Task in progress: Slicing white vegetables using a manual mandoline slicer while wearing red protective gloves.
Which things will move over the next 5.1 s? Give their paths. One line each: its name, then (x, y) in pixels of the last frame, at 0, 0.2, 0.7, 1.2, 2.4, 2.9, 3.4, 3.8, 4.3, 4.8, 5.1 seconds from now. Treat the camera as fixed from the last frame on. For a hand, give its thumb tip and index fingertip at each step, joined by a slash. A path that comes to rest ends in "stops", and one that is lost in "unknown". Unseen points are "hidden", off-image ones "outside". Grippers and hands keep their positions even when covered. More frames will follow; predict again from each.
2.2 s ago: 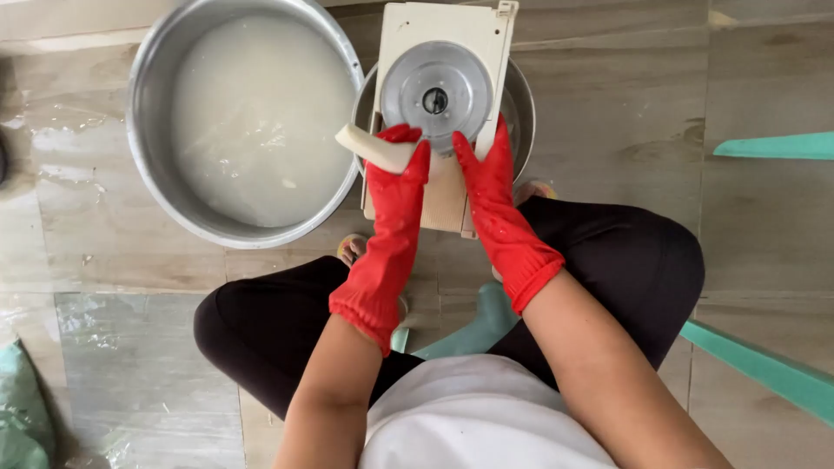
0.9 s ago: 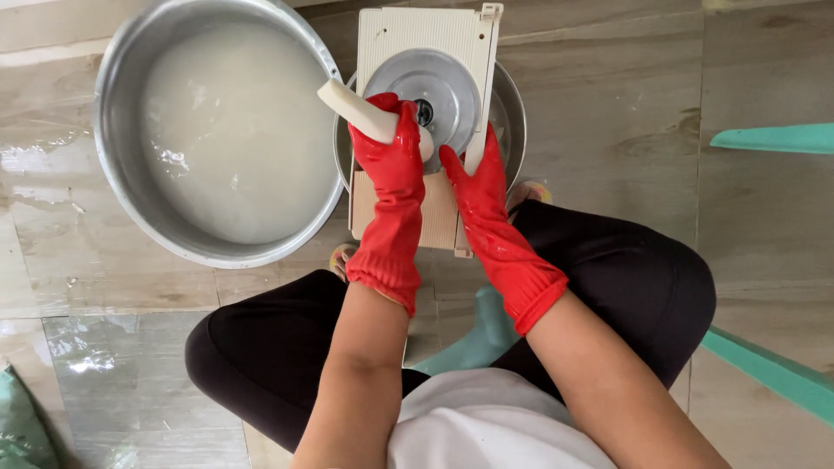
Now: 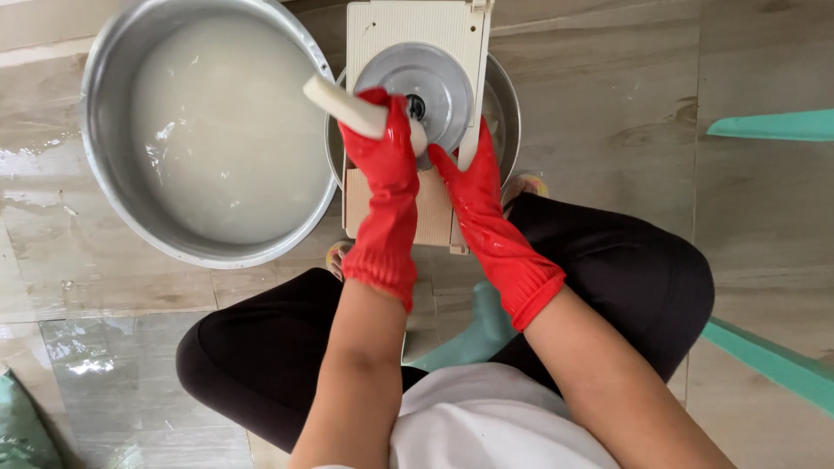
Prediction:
peeled white root vegetable: (357, 112) (353, 157) (354, 160) (352, 165) (354, 119) (357, 120) (358, 122) (355, 155) (356, 155) (355, 158) (360, 130)
left hand: (401, 99)/(372, 91) (397, 146)/(374, 139) (399, 153)/(380, 146) (397, 156)/(376, 151) (392, 108)/(367, 100) (395, 108)/(369, 102) (397, 112)/(372, 104) (397, 151)/(378, 143) (398, 149)/(377, 142) (397, 153)/(377, 146) (401, 124)/(378, 116)

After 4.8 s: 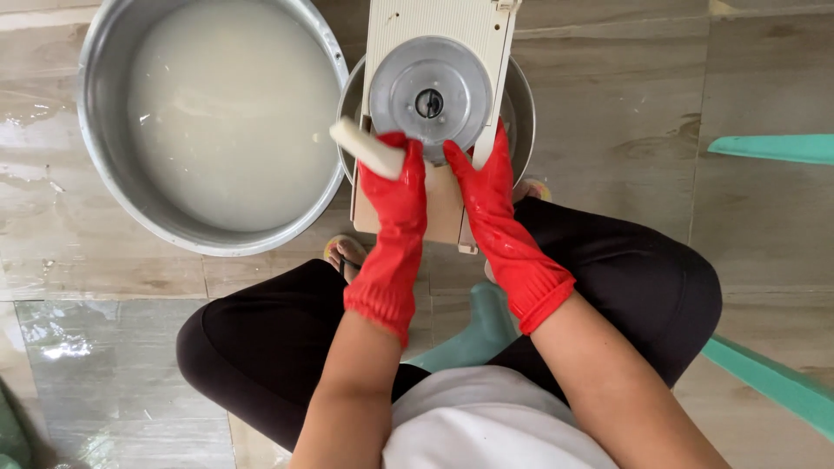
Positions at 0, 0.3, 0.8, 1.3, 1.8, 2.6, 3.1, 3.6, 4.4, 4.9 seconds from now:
peeled white root vegetable: (370, 150) (379, 122) (376, 112) (386, 91) (387, 138) (382, 94) (379, 100) (379, 109) (378, 110) (379, 97)
left hand: (413, 148)/(393, 139) (420, 118)/(397, 109) (420, 110)/(395, 101) (429, 97)/(404, 66) (419, 138)/(361, 97) (405, 83)/(342, 55) (403, 86)/(337, 62) (403, 103)/(342, 71) (405, 106)/(344, 77) (404, 84)/(337, 62)

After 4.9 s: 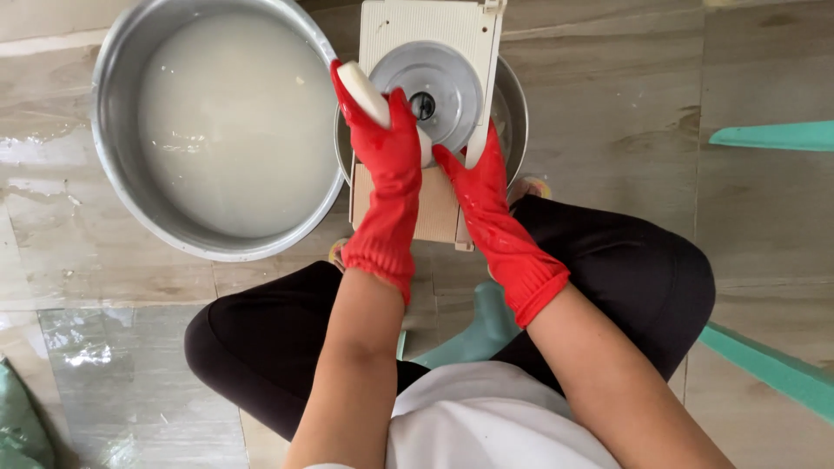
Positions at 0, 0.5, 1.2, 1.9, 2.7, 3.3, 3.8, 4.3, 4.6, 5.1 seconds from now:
peeled white root vegetable: (370, 102) (368, 97) (366, 140) (369, 131) (369, 91) (371, 111) (370, 98) (372, 89) (373, 147) (373, 151)
left hand: (394, 88)/(328, 70) (391, 87)/(329, 70) (394, 139)/(335, 114) (394, 122)/(334, 102) (395, 88)/(334, 72) (397, 106)/(337, 83) (396, 92)/(335, 71) (393, 82)/(334, 64) (402, 144)/(347, 120) (401, 147)/(346, 124)

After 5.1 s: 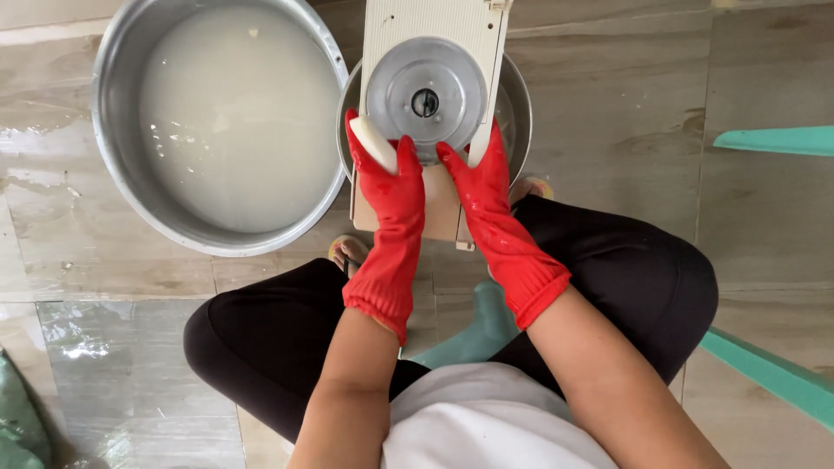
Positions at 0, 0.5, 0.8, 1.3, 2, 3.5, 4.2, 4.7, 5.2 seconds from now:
peeled white root vegetable: (375, 146) (373, 130) (376, 95) (389, 139) (377, 148) (362, 145) stops
thin white vegetable slices: hidden hidden hidden hidden hidden hidden (504, 137) (518, 140) (541, 128)
left hand: (404, 143)/(349, 118) (403, 127)/(347, 105) (401, 88)/(343, 70) (364, 148)/(337, 138) (388, 179)/(350, 144) (365, 175)/(337, 149) stops
right hand: (439, 143)/(479, 105) (439, 142)/(479, 103) (439, 143)/(481, 105) (422, 134)/(487, 101) (509, 130)/(494, 120) (472, 125)/(483, 128) (512, 126)/(519, 126) (513, 131)/(535, 104) (535, 117)/(537, 102)

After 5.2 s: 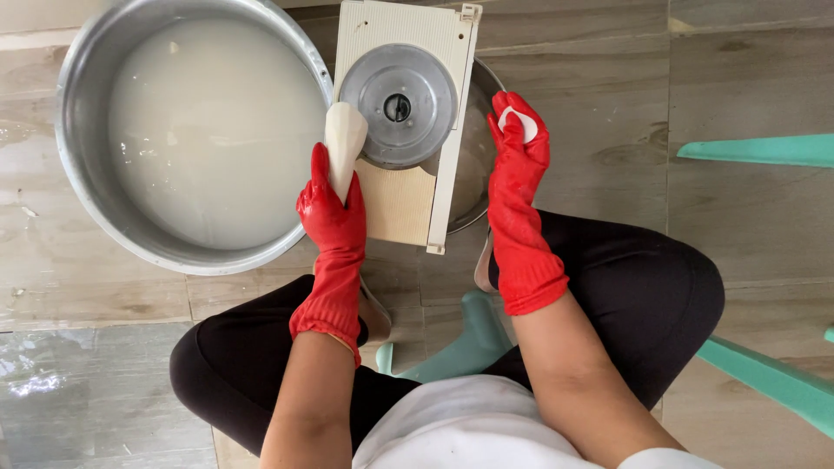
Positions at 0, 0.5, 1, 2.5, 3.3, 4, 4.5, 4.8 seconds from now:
peeled white root vegetable: (343, 147) (346, 143) (394, 212) (405, 149) (401, 198) (403, 165) (405, 145) (400, 195)
left hand: (348, 175)/(317, 150) (353, 171)/(324, 144) (402, 244)/(391, 209) (410, 172)/(394, 148) (405, 221)/(393, 197) (407, 185)/(392, 164) (413, 168)/(394, 146) (403, 220)/(391, 197)
right hand: (513, 115)/(514, 101) (438, 135)/(468, 132) (430, 148)/(485, 134) (425, 148)/(481, 124) stops

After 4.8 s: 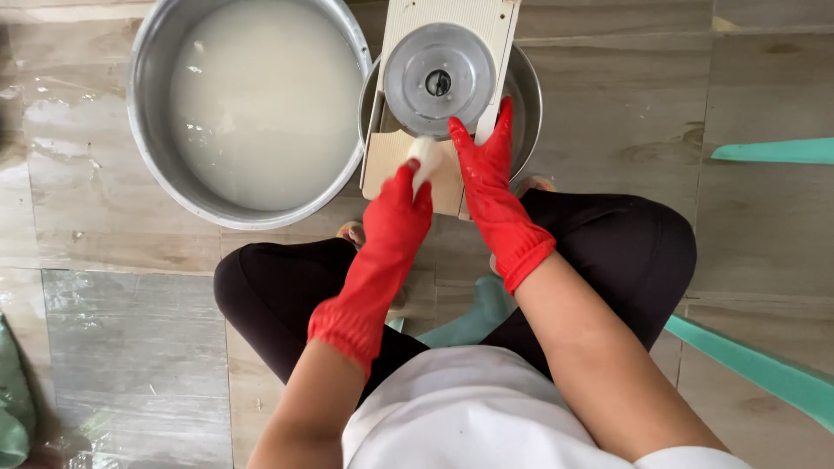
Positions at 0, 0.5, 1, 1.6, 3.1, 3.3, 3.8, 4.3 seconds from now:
peeled white root vegetable: (422, 160) (422, 159) (424, 155) (429, 130) (429, 125) (427, 131) stops
left hand: (423, 183)/(414, 162) (421, 181)/(412, 159) (424, 178)/(413, 157) (432, 151)/(419, 130) (430, 145)/(418, 125) (427, 151)/(414, 132) stops

